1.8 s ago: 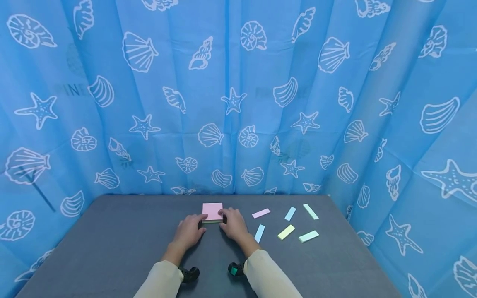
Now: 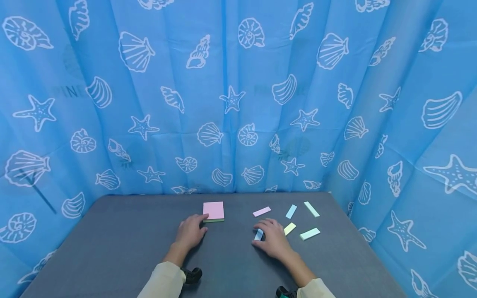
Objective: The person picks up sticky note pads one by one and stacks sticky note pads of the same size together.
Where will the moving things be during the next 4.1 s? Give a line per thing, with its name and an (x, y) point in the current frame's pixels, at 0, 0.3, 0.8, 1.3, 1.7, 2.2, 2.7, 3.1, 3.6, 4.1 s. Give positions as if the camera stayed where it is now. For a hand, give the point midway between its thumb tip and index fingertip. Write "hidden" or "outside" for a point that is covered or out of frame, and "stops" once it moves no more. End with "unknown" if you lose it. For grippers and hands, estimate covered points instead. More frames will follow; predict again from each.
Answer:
narrow blue sticky note pad: (259, 233) (259, 233) (257, 232) (242, 231) (235, 231) stops
right hand: (258, 235) (262, 238) (260, 235) (246, 234) (239, 236) (238, 237) (239, 235) stops

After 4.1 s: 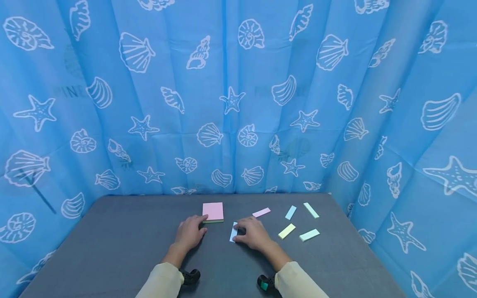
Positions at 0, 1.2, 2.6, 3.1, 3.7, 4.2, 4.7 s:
left hand: (212, 223) (213, 223) (241, 239) stops
right hand: (238, 233) (239, 233) (240, 235) (240, 235) (244, 233) (251, 223) (257, 218)

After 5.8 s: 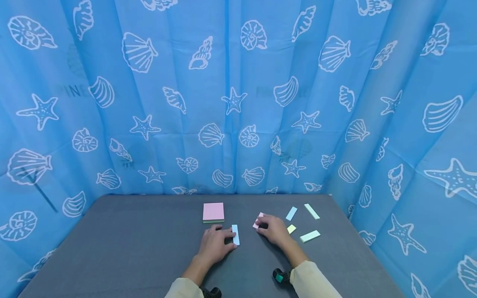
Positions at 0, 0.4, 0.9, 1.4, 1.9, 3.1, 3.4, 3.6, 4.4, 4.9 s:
narrow pink sticky note pad: (259, 220) (257, 225) (257, 226) (257, 226) (256, 227) (257, 227) (257, 226) (257, 225) (253, 224) (242, 224)
right hand: (261, 227) (260, 233) (259, 233) (259, 232) (259, 232) (260, 226) (263, 223) (262, 224) (256, 219) (248, 217)

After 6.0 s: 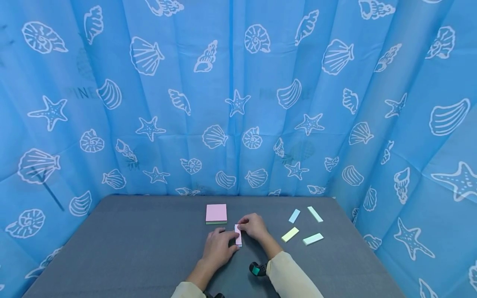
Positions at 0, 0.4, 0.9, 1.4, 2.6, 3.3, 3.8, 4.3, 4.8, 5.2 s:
narrow yellow sticky note pad: (290, 234) (290, 234) (290, 234) (290, 234) (290, 234) (289, 236) (287, 235) (274, 230) (262, 228) (262, 228)
right hand: (243, 225) (242, 227) (243, 227) (246, 224) (273, 238) (291, 240) (292, 238) (278, 233) (266, 232) (265, 233)

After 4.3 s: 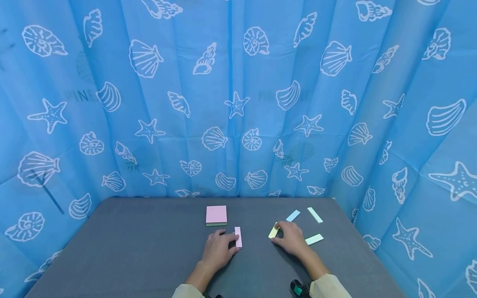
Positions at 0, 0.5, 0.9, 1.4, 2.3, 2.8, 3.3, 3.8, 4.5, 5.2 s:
narrow yellow sticky note pad: (274, 231) (263, 229) (262, 229) (262, 229) (262, 230) (262, 230) (262, 229) (260, 230) (247, 226) (240, 230)
right hand: (278, 234) (266, 233) (265, 234) (266, 236) (266, 235) (268, 230) (268, 225) (265, 225) (253, 221) (248, 224)

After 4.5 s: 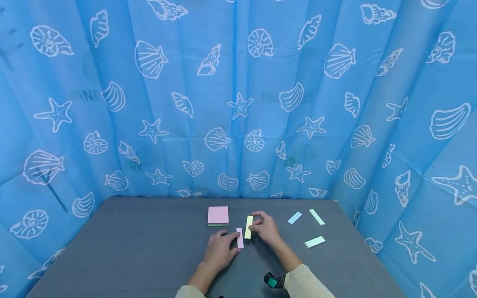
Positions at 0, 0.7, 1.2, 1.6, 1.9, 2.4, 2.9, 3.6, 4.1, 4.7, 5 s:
narrow yellow sticky note pad: (249, 227) (242, 230) (240, 233) stops
right hand: (255, 222) (249, 225) (247, 226) (246, 228) (245, 229) (245, 229) (250, 229) (263, 237) (280, 241) (303, 246) (314, 249)

